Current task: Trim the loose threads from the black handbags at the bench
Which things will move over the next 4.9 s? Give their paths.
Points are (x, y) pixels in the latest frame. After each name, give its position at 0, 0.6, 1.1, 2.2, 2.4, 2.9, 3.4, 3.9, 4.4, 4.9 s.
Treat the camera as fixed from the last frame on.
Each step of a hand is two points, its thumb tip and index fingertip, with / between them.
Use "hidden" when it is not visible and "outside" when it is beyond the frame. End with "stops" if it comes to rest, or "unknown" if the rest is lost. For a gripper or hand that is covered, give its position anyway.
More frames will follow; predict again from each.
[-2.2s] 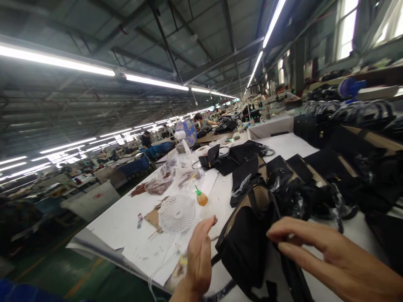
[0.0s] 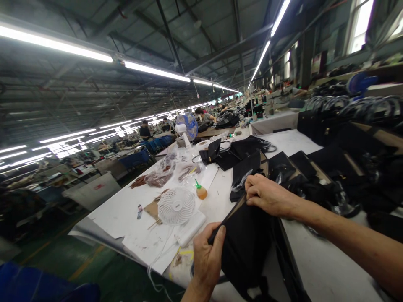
black handbag with tan inner trim: (252, 245) (252, 245) (249, 242) (257, 238) (262, 237) (266, 237) (264, 237) (249, 236) (261, 236) (262, 238)
left hand: (224, 226)/(226, 228) (226, 227)/(227, 230) (238, 216)/(233, 219) (250, 196)/(247, 201) (250, 196)/(249, 201) (254, 196)/(261, 194) (259, 190)/(258, 193) (227, 184)/(225, 191) (253, 204)/(266, 198) (260, 205)/(261, 198)
right hand: (248, 202)/(254, 206) (245, 199)/(251, 203) (245, 199)/(251, 204) (258, 191)/(259, 194) (264, 191)/(268, 194) (266, 185)/(269, 189) (266, 183)/(266, 188) (285, 217)/(278, 191) (289, 224)/(280, 204) (287, 222)/(281, 214)

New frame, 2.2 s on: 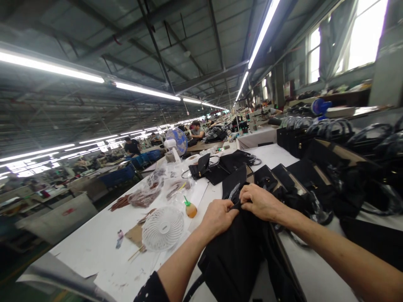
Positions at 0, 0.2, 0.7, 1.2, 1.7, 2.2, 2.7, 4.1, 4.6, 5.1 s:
black handbag with tan inner trim: (246, 256) (250, 254) (254, 253) (252, 253) (237, 255) (248, 253) (249, 255) (253, 249) stops
left hand: (237, 211)/(235, 216) (238, 211)/(237, 216) (241, 211)/(247, 208) (245, 205)/(245, 208) (216, 201)/(214, 207) (240, 219)/(251, 212) (247, 220)/(247, 212) (241, 201)/(240, 203) stops
right hand: (244, 206)/(246, 208) (250, 205)/(254, 207) (251, 199)/(254, 202) (251, 197)/(252, 202) (268, 230)/(261, 204) (273, 237)/(265, 218) (271, 235)/(266, 228) (276, 214)/(279, 219) (274, 210)/(272, 210) (276, 213)/(276, 213)

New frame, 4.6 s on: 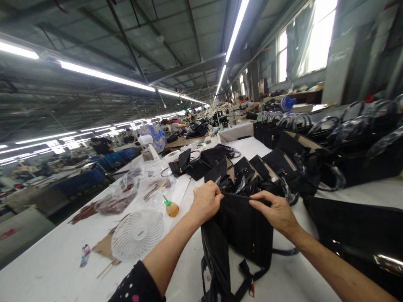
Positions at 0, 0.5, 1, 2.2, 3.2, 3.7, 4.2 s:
left hand: (221, 195)/(219, 197) (221, 195)/(219, 198) (221, 195)/(219, 198) (212, 197)/(210, 200) (206, 193)/(205, 195) (203, 204)/(201, 192) (209, 203)/(211, 197)
right hand: (252, 201)/(250, 200) (254, 203)/(253, 203) (251, 200)/(249, 199) (225, 194)/(229, 198) (226, 194)/(230, 198) (216, 196)/(217, 199) (229, 191)/(231, 195)

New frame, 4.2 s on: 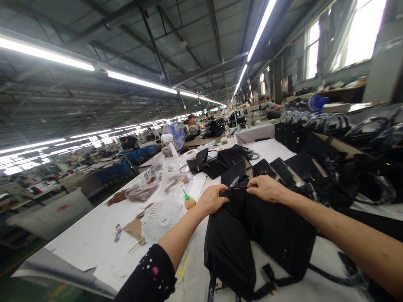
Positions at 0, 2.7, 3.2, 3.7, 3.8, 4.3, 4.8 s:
black handbag with tan inner trim: (252, 237) (232, 196) (216, 207) (226, 229) (226, 229) (226, 229) (225, 233)
right hand: (249, 189)/(251, 194) (264, 171)/(257, 170) (258, 222)/(253, 220) (274, 224)/(268, 218) (271, 227)/(266, 221) (254, 228)/(249, 221) (245, 228)/(239, 224)

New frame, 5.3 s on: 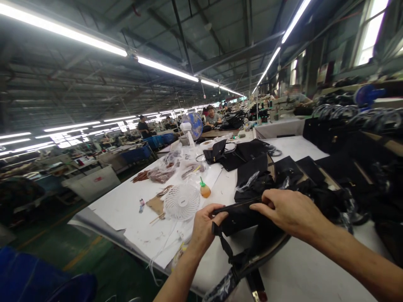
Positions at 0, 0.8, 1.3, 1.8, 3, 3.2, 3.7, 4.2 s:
black handbag with tan inner trim: (252, 231) (250, 227) (252, 224) (251, 223) (261, 224) stops
left hand: (226, 214)/(225, 210) (224, 209)/(223, 204) (228, 208)/(229, 204) (228, 209)/(229, 208) (247, 197)/(246, 200) (248, 197)/(247, 200) (250, 197)/(248, 201) (262, 194)/(261, 194)
right hand: (254, 204)/(268, 207) (256, 207)/(263, 214) (264, 193)/(271, 202) (265, 192)/(269, 200) (279, 191)/(282, 197) (277, 187)/(281, 193) (275, 184)/(279, 188) (274, 182)/(278, 185)

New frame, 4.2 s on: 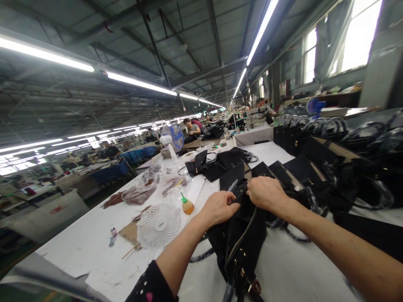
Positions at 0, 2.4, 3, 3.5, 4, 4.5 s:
black handbag with tan inner trim: (239, 235) hidden hidden (255, 250) (261, 247) (258, 245)

